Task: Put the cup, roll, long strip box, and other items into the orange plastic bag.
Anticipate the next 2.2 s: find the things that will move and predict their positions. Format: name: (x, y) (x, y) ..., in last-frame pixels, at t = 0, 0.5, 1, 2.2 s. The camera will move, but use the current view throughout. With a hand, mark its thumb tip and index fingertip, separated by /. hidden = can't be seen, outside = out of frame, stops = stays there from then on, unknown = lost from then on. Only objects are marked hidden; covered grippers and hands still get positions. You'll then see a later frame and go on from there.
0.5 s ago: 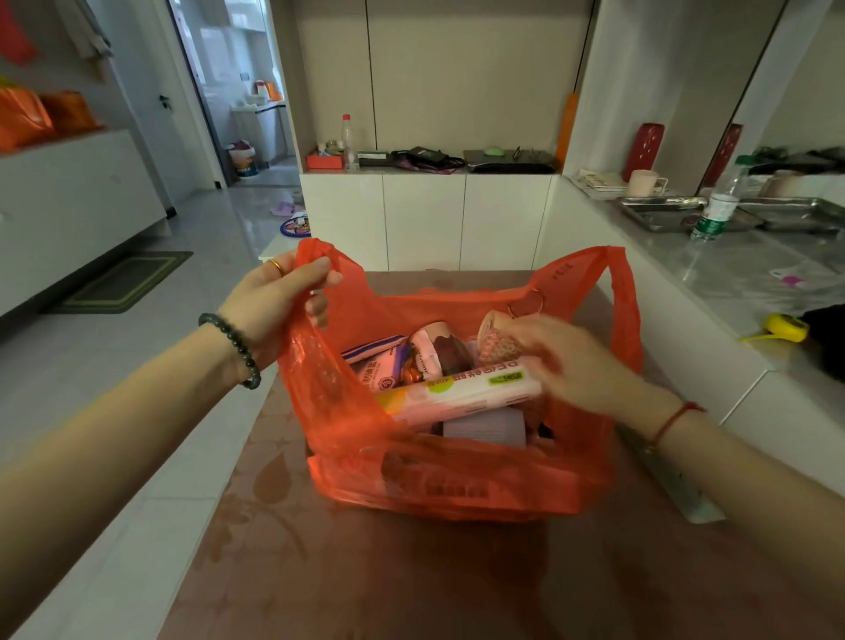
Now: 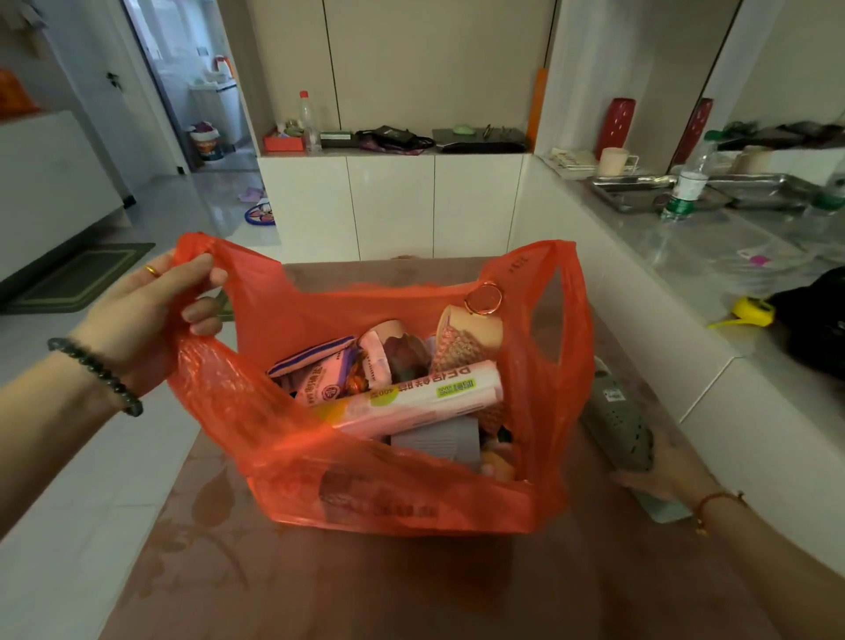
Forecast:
orange plastic bag: (396, 409) (390, 416) (357, 458) (370, 438)
long green perforated box: (626, 433) (657, 399) (470, 360) (328, 379)
left hand: (212, 253)/(210, 263) (206, 267)/(200, 277) (176, 279)/(160, 298) (176, 265)/(156, 268)
right hand: (613, 479)/(646, 413) (656, 448)/(683, 437) (579, 426)/(559, 298) (610, 225)/(614, 241)

